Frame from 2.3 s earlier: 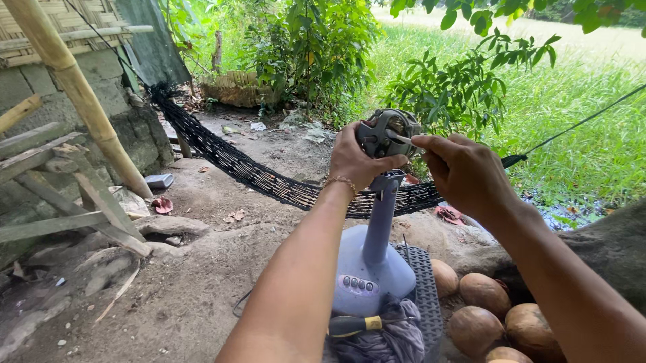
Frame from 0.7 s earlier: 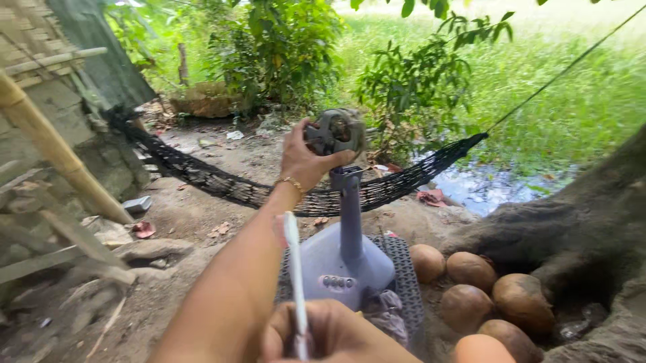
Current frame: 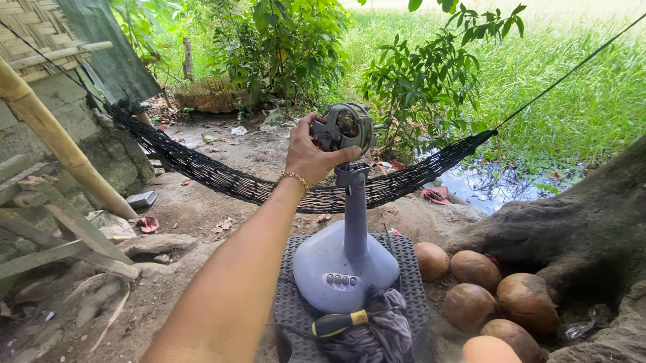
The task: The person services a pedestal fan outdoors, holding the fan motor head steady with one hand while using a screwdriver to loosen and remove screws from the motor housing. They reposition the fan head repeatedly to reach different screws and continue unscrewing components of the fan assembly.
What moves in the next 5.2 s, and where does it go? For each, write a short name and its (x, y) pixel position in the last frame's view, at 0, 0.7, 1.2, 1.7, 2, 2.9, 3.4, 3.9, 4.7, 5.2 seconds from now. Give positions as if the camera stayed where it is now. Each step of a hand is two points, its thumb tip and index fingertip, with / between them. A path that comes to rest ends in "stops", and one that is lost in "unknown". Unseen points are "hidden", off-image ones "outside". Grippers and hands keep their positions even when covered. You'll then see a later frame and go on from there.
white toothbrush with pink bristles: (301, 289) (300, 299) (379, 188) (380, 132) (373, 135) (369, 135) (367, 134) (364, 133) (360, 131) (359, 130)

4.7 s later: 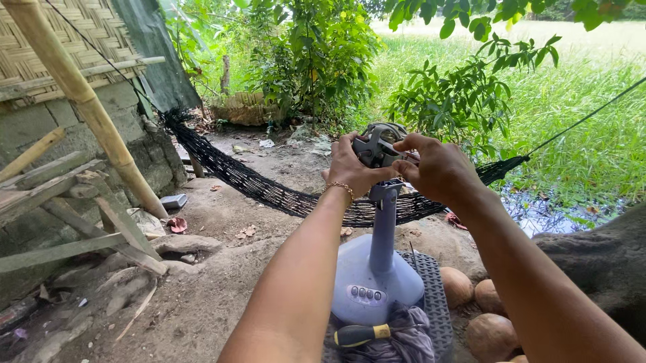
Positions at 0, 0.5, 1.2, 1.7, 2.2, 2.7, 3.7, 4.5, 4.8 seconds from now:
grey metal fan motor: (381, 146) (380, 145) (381, 143) (380, 143) (382, 144) (382, 144) (392, 156) (421, 208) (423, 214)
white toothbrush with pink bristles: (403, 154) (402, 154) (402, 150) (391, 146) (401, 149) (405, 151) (411, 164) (438, 225) (436, 233)
left hand: (398, 176)/(352, 132) (399, 175)/(351, 132) (400, 174)/(354, 132) (400, 174)/(355, 132) (402, 174)/(353, 132) (399, 172)/(357, 130) (405, 182)/(363, 137) (415, 239)/(410, 183) (415, 244)/(414, 190)
right hand: (397, 164)/(397, 150) (399, 162)/(397, 149) (400, 158)/(398, 147) (397, 144)/(397, 148) (414, 149)/(404, 150) (408, 161)/(401, 151) (423, 171)/(418, 168) (448, 235)/(442, 231) (450, 244)/(444, 243)

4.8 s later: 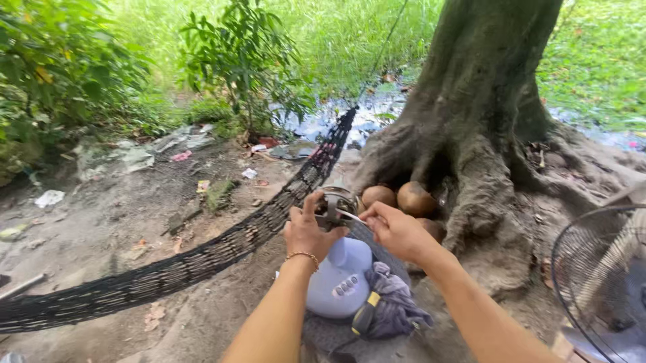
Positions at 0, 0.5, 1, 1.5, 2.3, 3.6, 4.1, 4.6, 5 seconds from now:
grey metal fan motor: (336, 208) (344, 211) (360, 213) (357, 206) (364, 217) (370, 215) stops
white toothbrush with pink bristles: (357, 219) (367, 226) (388, 234) (395, 229) (376, 236) (377, 230) (393, 235) (392, 234) (407, 238)
left hand: (345, 232)/(318, 194) (344, 243)/(329, 196) (365, 248)/(351, 198) (360, 238)/(349, 190) (347, 247)/(361, 195) (355, 254)/(362, 199) (357, 253)/(364, 196) (354, 231)/(367, 201) (349, 219)/(368, 200)
right hand: (371, 222)/(365, 222) (383, 232)/(372, 227) (401, 244)/(394, 234) (408, 242)/(408, 230) (384, 244)/(382, 235) (384, 247)/(383, 233) (398, 228)/(394, 231) (400, 238)/(402, 236) (422, 233)/(414, 245)

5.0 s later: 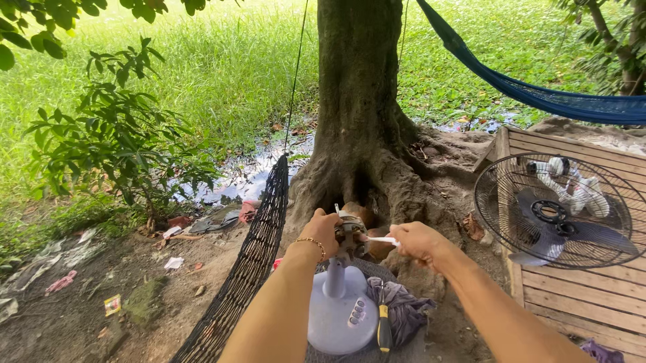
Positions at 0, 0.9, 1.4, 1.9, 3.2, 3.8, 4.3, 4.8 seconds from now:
white toothbrush with pink bristles: (382, 240) (388, 245) (364, 243) (371, 242) (377, 247) (371, 242) (372, 242) (378, 249)
left hand: (332, 244)/(339, 223) (331, 243)/(337, 226) (345, 242)/(336, 226) stops
right hand: (391, 230)/(387, 243) (399, 251)/(394, 245) (374, 248)/(371, 241) (378, 243)/(382, 251) (385, 249)/(381, 249) (378, 244)/(380, 245) (386, 249)/(387, 248) (384, 254)/(377, 255)

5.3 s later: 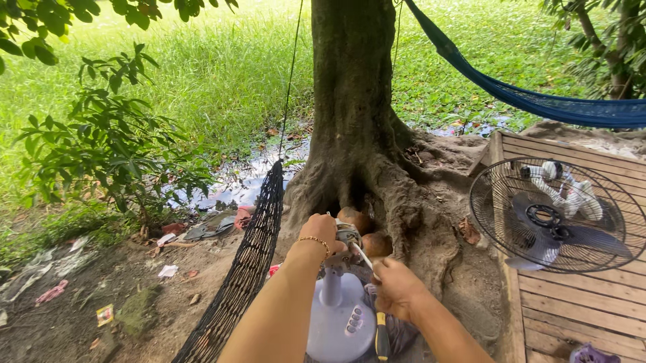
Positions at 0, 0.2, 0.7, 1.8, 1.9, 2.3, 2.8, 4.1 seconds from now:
white toothbrush with pink bristles: (365, 258) (374, 254) (367, 251) (359, 241) (361, 240) (362, 239) (367, 231) (335, 250)
left hand: (343, 250)/(333, 236) (344, 251)/(333, 236) (338, 248)/(332, 235) (346, 242)/(331, 225) (345, 241)/(331, 225) (328, 241)/(329, 231) stops
right hand: (373, 264)/(369, 267) (377, 261)/(372, 253) (360, 250)/(360, 248) (375, 244)/(370, 239) (374, 243)/(370, 240) (371, 239)/(371, 239) (381, 233)/(381, 231) (327, 257)/(331, 252)

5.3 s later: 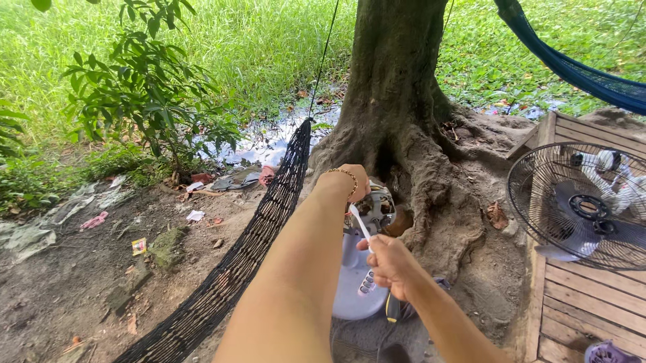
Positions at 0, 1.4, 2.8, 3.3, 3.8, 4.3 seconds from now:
grey metal fan motor: (374, 206) (384, 205) (391, 217) (388, 217) (386, 214) (381, 215)
white toothbrush with pink bristles: (364, 230) (405, 222) (396, 255) (389, 255) (388, 256) (381, 249)
left hand: (355, 193)/(365, 194) (383, 197)/(377, 190) (379, 223)/(391, 197) (377, 223)/(393, 194) (373, 221)/(388, 194) (368, 221)/(383, 193)
right hand: (376, 236)/(365, 245) (407, 239)/(404, 232) (399, 263)/(395, 259) (386, 266)/(381, 264) (385, 264)/(380, 267) (380, 256)/(378, 257)

